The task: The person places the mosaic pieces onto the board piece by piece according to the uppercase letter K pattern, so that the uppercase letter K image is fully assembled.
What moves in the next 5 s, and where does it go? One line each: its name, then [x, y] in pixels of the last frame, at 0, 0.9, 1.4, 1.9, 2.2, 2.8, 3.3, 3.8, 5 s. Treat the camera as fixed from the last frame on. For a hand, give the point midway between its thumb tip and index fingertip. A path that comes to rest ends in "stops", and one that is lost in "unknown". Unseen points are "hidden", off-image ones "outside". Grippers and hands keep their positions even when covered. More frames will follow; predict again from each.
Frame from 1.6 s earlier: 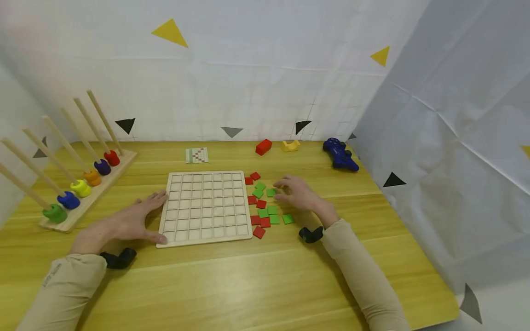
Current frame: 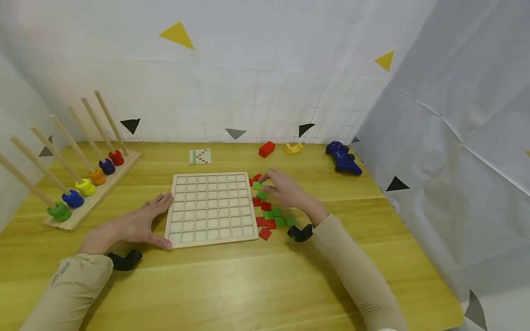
green square mosaic tile: [258, 186] [195, 179] stops
right hand: [266, 187] [203, 178] [199, 180] [199, 180] [198, 179] [199, 178] [224, 173] [268, 184] [277, 193]

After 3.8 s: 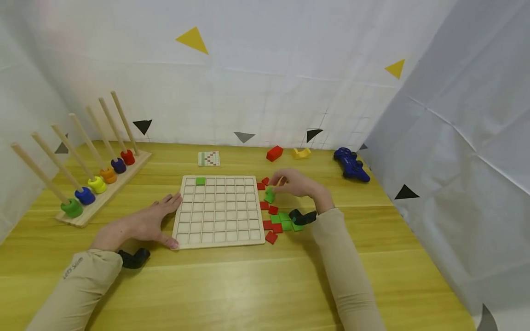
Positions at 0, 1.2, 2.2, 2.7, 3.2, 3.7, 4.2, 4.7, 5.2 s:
green square mosaic tile: [270, 190] [279, 195] [280, 196] [269, 184] [222, 182] [204, 183] [201, 188] stops
right hand: [276, 187] [284, 196] [286, 198] [275, 186] [228, 184] [208, 183] [206, 189] stops

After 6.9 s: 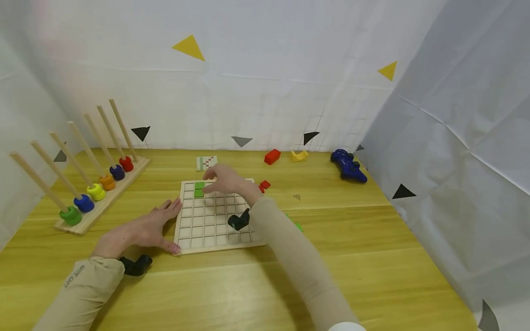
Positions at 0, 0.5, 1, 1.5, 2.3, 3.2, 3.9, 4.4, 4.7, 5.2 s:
green square mosaic tile: [268, 201] [268, 201] [268, 201] [268, 200] [269, 198] [273, 200] [273, 199] [272, 199] [259, 189] [223, 189]
right hand: [208, 186] [239, 189] [271, 193] [276, 198] [276, 200] [280, 201] [280, 200] [278, 198] [266, 190] [230, 191]

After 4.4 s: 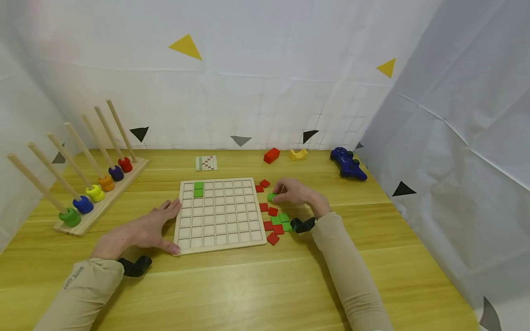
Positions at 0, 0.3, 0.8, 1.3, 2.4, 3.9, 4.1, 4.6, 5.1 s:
green square mosaic tile: [272, 198] [258, 188] [222, 188] [200, 194] [196, 202] stops
right hand: [278, 197] [265, 189] [230, 190] [207, 195] [204, 203] [216, 194] [226, 194] [269, 202] [296, 209]

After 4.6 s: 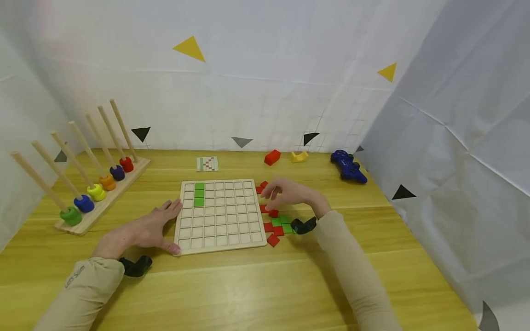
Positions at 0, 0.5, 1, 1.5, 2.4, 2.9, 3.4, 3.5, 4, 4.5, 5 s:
green square mosaic tile: hidden [297, 228] [296, 228] [294, 218] [295, 212] [293, 211] [292, 210] [290, 210] [255, 199] [208, 200] [200, 209]
right hand: [269, 203] [297, 211] [298, 223] [299, 215] [302, 213] [301, 212] [299, 211] [298, 210] [262, 200] [215, 203] [207, 209]

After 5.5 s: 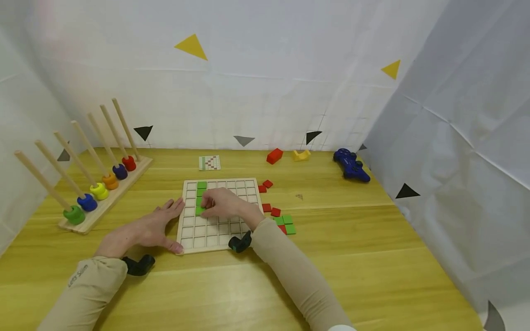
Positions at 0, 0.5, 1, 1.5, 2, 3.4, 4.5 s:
right hand: [207, 213] [207, 213] [207, 212] [206, 211] [228, 204] [294, 217] [297, 213]

